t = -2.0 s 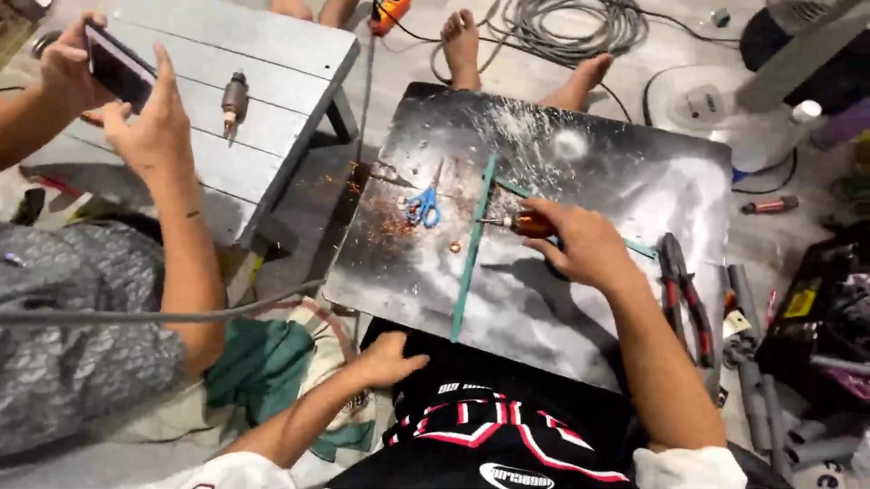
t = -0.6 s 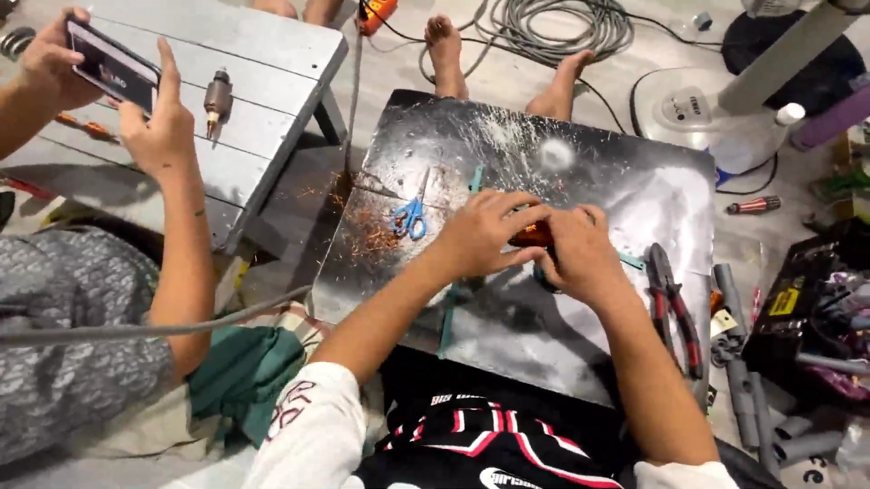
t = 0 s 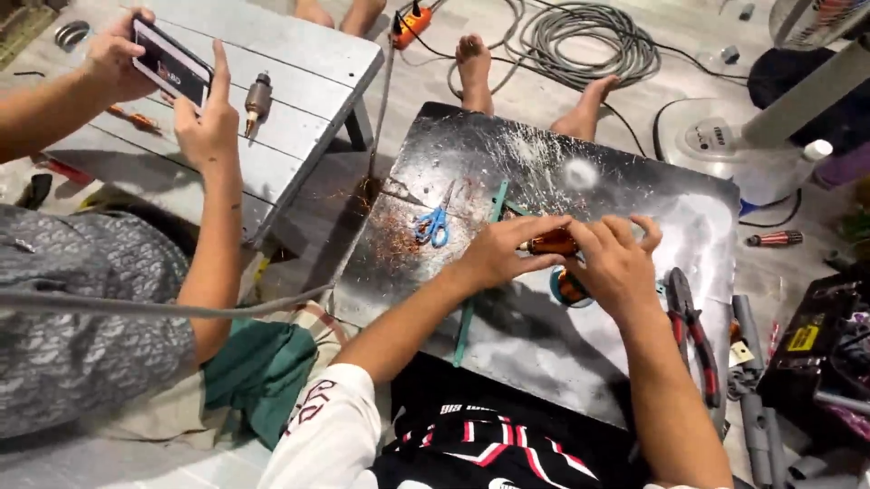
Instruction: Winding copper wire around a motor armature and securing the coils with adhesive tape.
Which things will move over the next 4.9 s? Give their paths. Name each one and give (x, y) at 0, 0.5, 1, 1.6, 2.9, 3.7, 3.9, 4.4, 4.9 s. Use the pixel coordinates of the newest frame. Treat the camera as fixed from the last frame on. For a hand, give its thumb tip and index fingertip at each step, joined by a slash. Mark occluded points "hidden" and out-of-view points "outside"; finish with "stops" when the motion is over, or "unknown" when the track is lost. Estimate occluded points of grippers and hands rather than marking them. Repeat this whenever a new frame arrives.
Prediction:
copper-wound motor armature: (552, 242) (550, 239) (557, 238) (542, 233) (530, 227) (529, 228) (528, 229) (530, 228) (531, 238)
blue spool of copper wire: (571, 283) (571, 283) (571, 283) (589, 272) (592, 273) (625, 263) (625, 263) (625, 263) hidden
left hand: (560, 262)/(568, 218) (542, 225)/(550, 212) (550, 241)/(554, 220) (536, 224)/(540, 216) (523, 216)/(530, 211) (522, 217)/(530, 212) (521, 215)/(528, 209) (525, 228)/(529, 214) (524, 220)/(533, 219)
right hand: (564, 251)/(567, 217) (539, 256)/(562, 214) (553, 263)/(615, 203) (557, 267)/(576, 244) (553, 273)/(571, 244) (556, 258)/(566, 272) (557, 256)/(566, 271) (555, 251)/(572, 270) (554, 258)/(571, 259)

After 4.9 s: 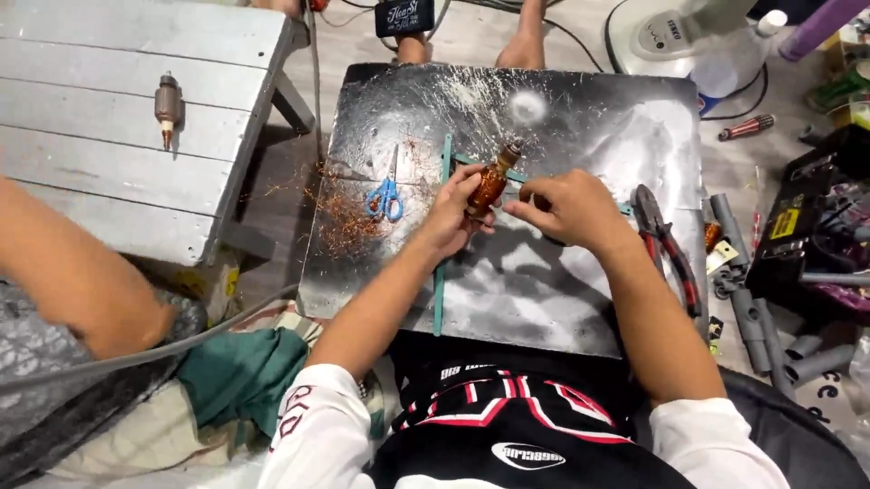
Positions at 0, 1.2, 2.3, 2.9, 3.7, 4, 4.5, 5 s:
left hand: (476, 172)/(487, 168) (476, 178)/(484, 168) (474, 170)/(491, 170) (472, 163)/(480, 167) (491, 180)/(488, 175) (489, 179)/(489, 173) (489, 181)/(493, 182) (490, 178)/(493, 184)

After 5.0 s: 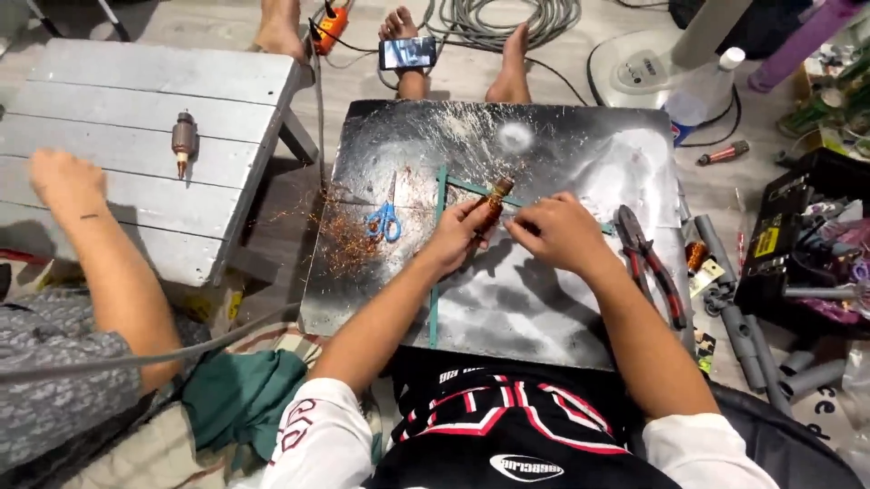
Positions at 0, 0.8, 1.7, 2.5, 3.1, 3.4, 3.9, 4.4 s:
left hand: (487, 204)/(490, 210) (485, 199)/(483, 205) (485, 199)/(484, 205) (485, 201)/(482, 204) (481, 201)/(479, 203) (482, 201)/(480, 202) (485, 200)/(481, 201) (475, 203)/(473, 204)

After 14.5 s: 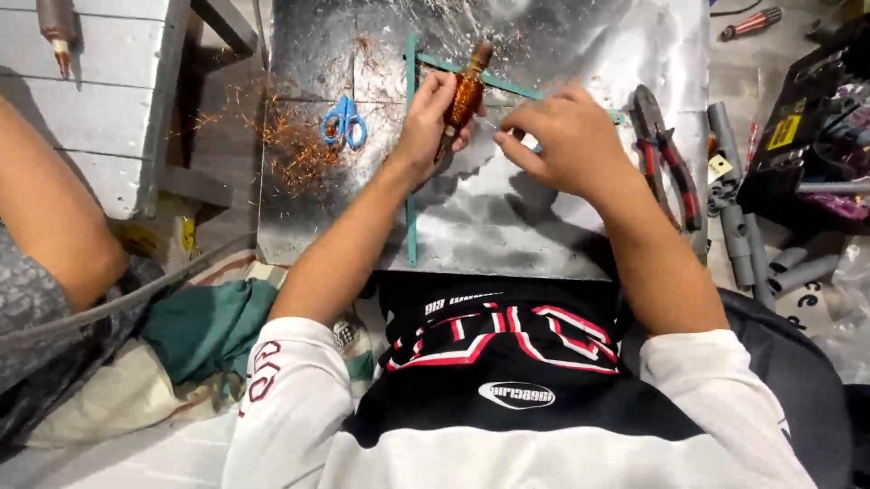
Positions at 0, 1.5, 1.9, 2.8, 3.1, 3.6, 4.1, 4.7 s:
copper-wound motor armature: (465, 99) (473, 115) (461, 97) (458, 93) (458, 92) (468, 107) (477, 103) (484, 108)
blue spool of copper wire: (541, 152) (550, 148) (563, 123) (594, 81) (614, 74) stops
left hand: (449, 77)/(460, 89) (470, 89)/(491, 102) (447, 72)/(466, 75) (439, 62)/(472, 76) (438, 64)/(474, 78) (466, 85)/(474, 87) (466, 78)/(477, 90) (474, 98)/(488, 95)
right hand: (503, 134)/(509, 129) (519, 180)/(520, 138) (525, 123)/(538, 96) (567, 79)/(598, 27) (506, 115)/(517, 61) (499, 110)/(524, 125) (506, 106)/(529, 121) (508, 103)/(529, 116)

